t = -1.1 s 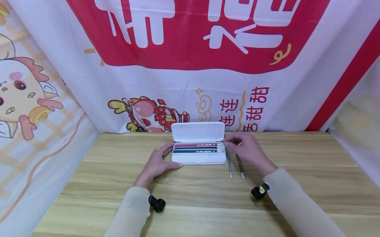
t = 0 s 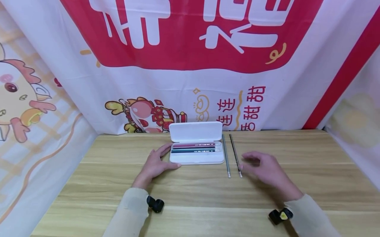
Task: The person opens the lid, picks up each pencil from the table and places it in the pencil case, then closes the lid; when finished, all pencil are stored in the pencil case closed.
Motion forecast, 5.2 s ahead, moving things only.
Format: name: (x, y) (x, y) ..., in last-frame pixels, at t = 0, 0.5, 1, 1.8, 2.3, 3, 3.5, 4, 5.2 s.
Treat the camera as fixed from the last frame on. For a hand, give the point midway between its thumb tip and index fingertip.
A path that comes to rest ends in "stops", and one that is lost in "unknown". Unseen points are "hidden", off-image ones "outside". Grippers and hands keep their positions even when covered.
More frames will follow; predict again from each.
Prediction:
black pencil: (236, 155) (236, 155) (234, 154) (237, 151) (240, 148) (242, 133) (234, 136) (222, 134) (199, 145)
right hand: (237, 161) (235, 173) (238, 173) (243, 168) (247, 163) (255, 152) (251, 150) (242, 145) (220, 145)

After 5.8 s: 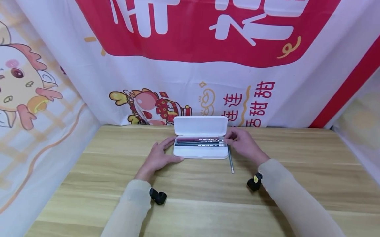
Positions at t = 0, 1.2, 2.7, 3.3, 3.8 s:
right hand: (222, 139) (218, 141) (229, 160) (228, 163) (233, 165)

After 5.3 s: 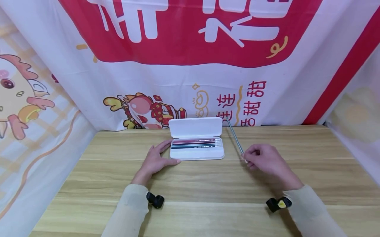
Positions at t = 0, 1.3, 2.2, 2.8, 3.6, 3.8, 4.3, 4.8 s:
teal pencil: (236, 140) (229, 134) (210, 133) (197, 140) (196, 143) stops
right hand: (240, 156) (239, 150) (228, 144) (216, 140) (210, 142) (210, 142) (220, 132) (218, 126)

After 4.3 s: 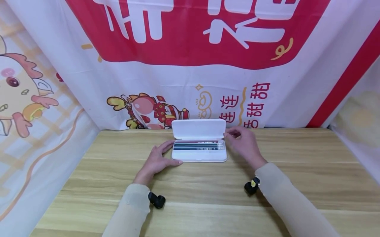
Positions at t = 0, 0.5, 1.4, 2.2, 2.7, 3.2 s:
white pencil case: (199, 142) (199, 142) (198, 149) (197, 151) (199, 151) hidden
right hand: (223, 133) (220, 128) (221, 136) (216, 150) (218, 151) unknown

